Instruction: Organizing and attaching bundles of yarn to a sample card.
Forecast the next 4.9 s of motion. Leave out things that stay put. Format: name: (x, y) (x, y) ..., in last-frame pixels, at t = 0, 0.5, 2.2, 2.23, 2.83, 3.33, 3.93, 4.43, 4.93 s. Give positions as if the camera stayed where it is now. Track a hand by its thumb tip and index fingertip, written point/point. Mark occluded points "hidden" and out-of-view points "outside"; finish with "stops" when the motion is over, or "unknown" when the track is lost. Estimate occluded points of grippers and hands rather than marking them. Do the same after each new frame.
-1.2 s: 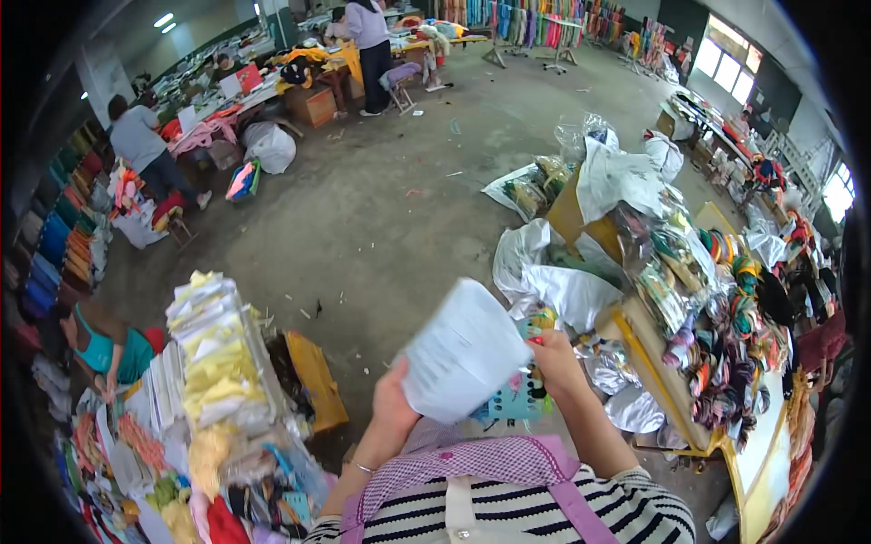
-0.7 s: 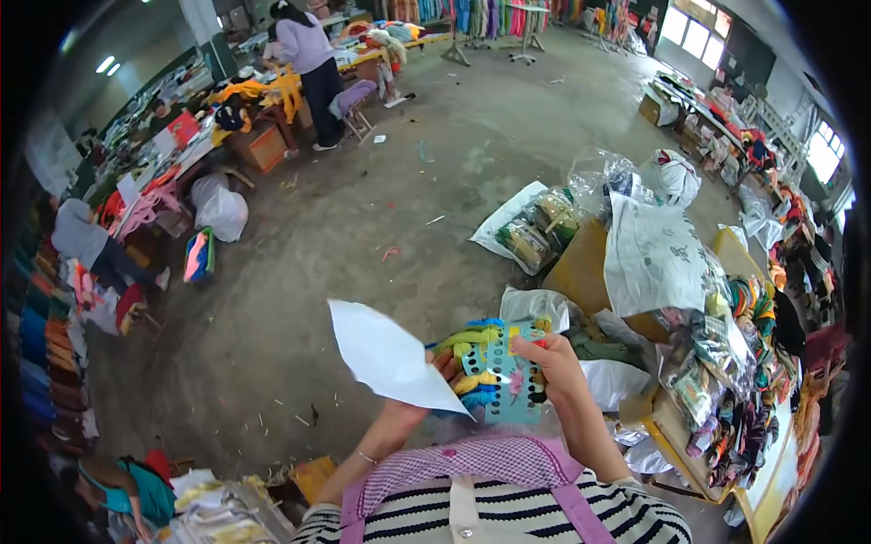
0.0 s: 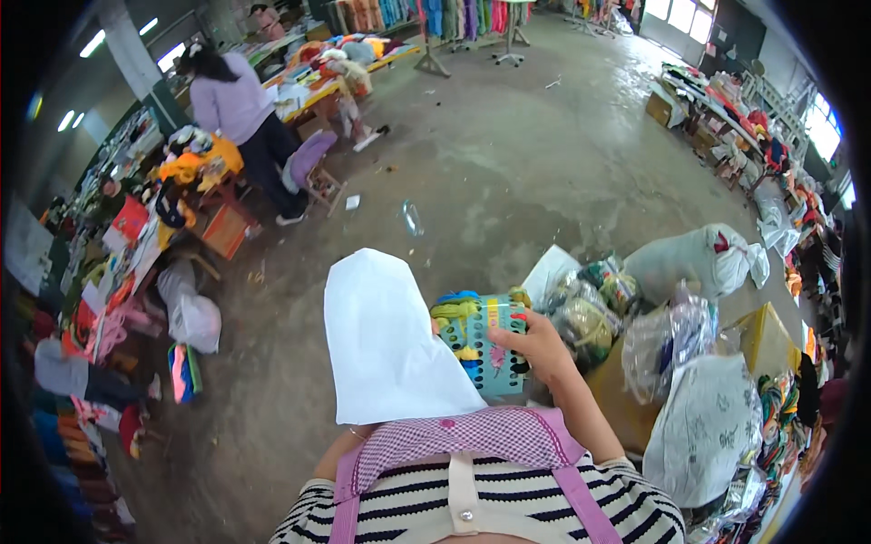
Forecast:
white printed paper sheet: (386, 345) (439, 169) (437, 34) (437, 32) (422, 11) (397, 16) (385, 14) (381, 10) (379, 9)
teal sample card with yarn bundles: (485, 341) (512, 184) (482, 31) (480, 30) (446, 15) (417, 12) (402, 9) stops
left hand: (387, 354)/(402, 348) (450, 176)/(462, 181) (428, 31)/(426, 34) (428, 30)/(426, 32) (419, 13)/(413, 14) (393, 16)/(388, 17) (378, 13)/(374, 15) stops
right hand: (491, 334)/(491, 324) (521, 172)/(520, 171) (483, 27)/(483, 29) (481, 26)/(481, 28) (440, 12)/(439, 15) (412, 12)/(412, 14) (398, 9)/(398, 11) (395, 7)/(396, 9) (404, 3)/(405, 5)

